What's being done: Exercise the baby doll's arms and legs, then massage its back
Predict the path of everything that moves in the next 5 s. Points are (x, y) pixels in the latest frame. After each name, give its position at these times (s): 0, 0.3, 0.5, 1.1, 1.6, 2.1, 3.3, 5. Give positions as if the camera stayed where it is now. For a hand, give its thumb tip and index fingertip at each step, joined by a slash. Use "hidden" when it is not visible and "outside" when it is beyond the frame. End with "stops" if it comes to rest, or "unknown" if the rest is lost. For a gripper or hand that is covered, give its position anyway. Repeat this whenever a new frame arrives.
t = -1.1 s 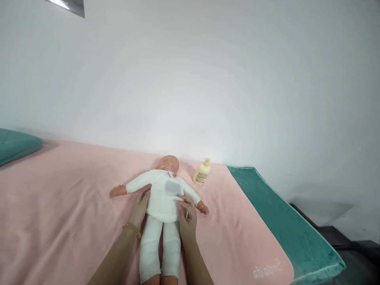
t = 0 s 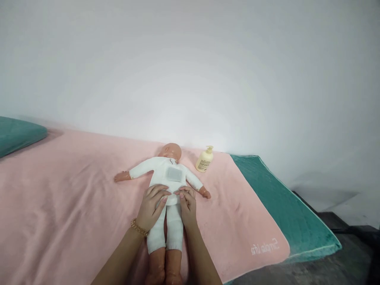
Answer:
left hand: (165, 195)/(171, 195) (166, 191)/(169, 197) (166, 191)/(168, 195) (168, 191)/(169, 190) (169, 192)/(170, 183) (166, 174)/(168, 174) (169, 167)/(171, 171) (166, 198)/(173, 198)
right hand: (182, 192)/(174, 193) (180, 189)/(171, 194) (180, 189)/(172, 193) (180, 188)/(171, 189) (179, 188)/(173, 185) (184, 167)/(177, 174) (174, 166)/(168, 169) (172, 188)/(172, 194)

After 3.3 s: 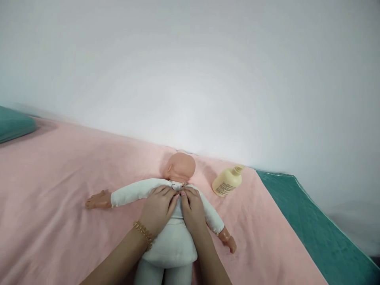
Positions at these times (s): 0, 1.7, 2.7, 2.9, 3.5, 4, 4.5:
left hand: (177, 193)/(178, 197) (167, 263)/(178, 262) (150, 252)/(173, 245) (151, 254)/(174, 246) (156, 257)/(176, 236) (160, 239)/(169, 230) (169, 201)/(174, 200)
right hand: (184, 191)/(175, 194) (178, 244)/(177, 257) (179, 232)/(176, 247) (180, 236)/(180, 251) (180, 225)/(179, 236) (185, 216)/(179, 225) (192, 200)/(185, 203)

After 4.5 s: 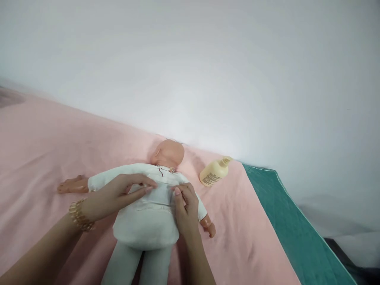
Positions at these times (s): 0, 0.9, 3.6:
left hand: (152, 188)/(158, 187) (157, 184)/(162, 183) (127, 258)/(147, 237)
right hand: (177, 188)/(169, 191) (161, 192)/(161, 179) (159, 225)/(152, 234)

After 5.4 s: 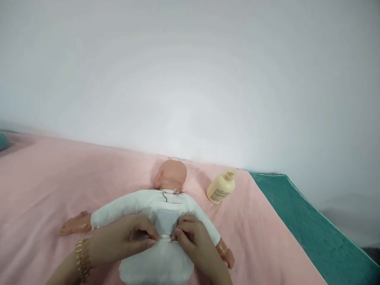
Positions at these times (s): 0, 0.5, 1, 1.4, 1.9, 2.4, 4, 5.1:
right hand: (177, 230)/(171, 243) (182, 211)/(176, 207) (172, 211)/(169, 217) (171, 214)/(168, 206) (171, 215)/(167, 207) (171, 214)/(166, 205) (171, 261)/outside (173, 239)/(163, 261)

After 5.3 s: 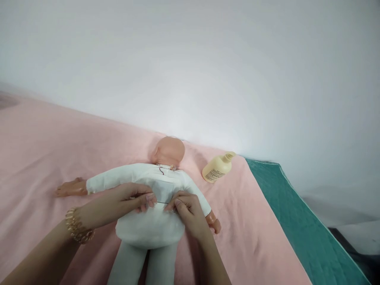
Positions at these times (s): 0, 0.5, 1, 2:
left hand: (155, 195)/(150, 208) (156, 192)/(151, 205) (158, 189)/(149, 201) (158, 186)/(162, 181)
right hand: (175, 200)/(163, 213) (175, 197)/(164, 211) (175, 192)/(168, 206) (170, 189)/(164, 180)

